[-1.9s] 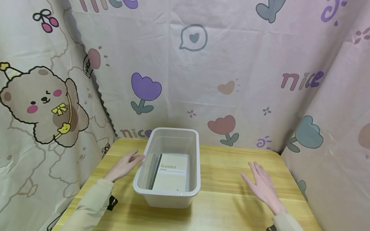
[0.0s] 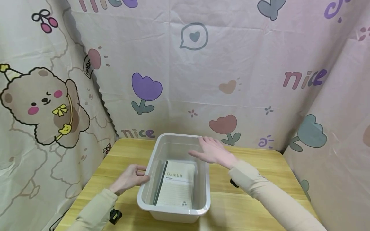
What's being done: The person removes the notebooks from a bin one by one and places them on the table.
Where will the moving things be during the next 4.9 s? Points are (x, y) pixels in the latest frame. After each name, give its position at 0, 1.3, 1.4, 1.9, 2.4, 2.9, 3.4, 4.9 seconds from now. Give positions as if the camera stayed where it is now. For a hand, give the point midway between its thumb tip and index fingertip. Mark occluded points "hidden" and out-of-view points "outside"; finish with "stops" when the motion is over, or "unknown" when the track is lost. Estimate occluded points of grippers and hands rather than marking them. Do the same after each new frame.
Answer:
beige notebook with dark spine: (177, 184) (174, 185) (174, 185) (174, 185) (174, 185) (173, 185) (174, 185) (179, 177)
right hand: (191, 146) (167, 156) (167, 156) (165, 164) (163, 170) (163, 171) (164, 171) (163, 162)

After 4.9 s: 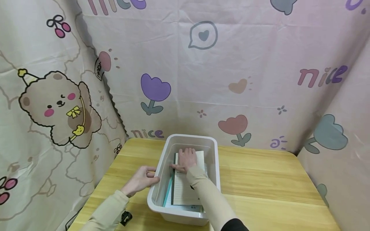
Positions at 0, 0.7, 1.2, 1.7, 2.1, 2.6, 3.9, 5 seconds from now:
beige notebook with dark spine: (188, 178) (191, 170) (196, 150) (226, 133) (249, 145) (252, 168) (246, 180) (246, 180)
right hand: (172, 162) (174, 152) (175, 129) (203, 112) (227, 126) (233, 150) (227, 148) (199, 133)

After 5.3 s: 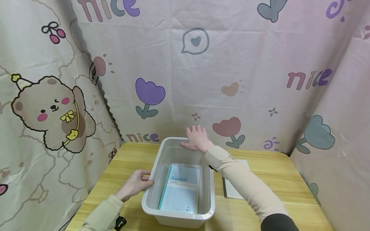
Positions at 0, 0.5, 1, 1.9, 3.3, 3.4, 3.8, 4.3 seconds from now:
right hand: (181, 140) (164, 153) (165, 160) (167, 173) (167, 170) (168, 170) (167, 170) (168, 166)

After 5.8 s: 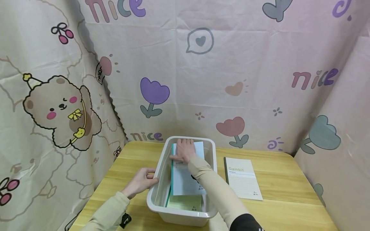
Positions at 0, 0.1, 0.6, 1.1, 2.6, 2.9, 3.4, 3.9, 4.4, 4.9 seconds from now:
light blue notebook: (188, 169) (189, 166) (193, 150) (209, 137) (284, 177) (282, 177) (279, 183) stops
right hand: (171, 152) (171, 150) (174, 134) (189, 120) (265, 161) (264, 158) (259, 154) (240, 151) (223, 145) (201, 143)

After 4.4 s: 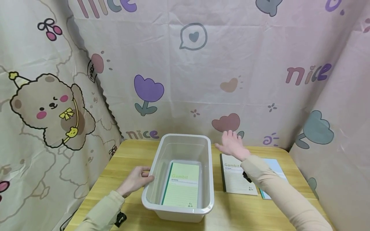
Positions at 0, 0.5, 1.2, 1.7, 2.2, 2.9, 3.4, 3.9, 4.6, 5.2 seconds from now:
right hand: (218, 142) (196, 140) (171, 141) (168, 149) (169, 155) (172, 161) (172, 162) (171, 165) (171, 167) (169, 172)

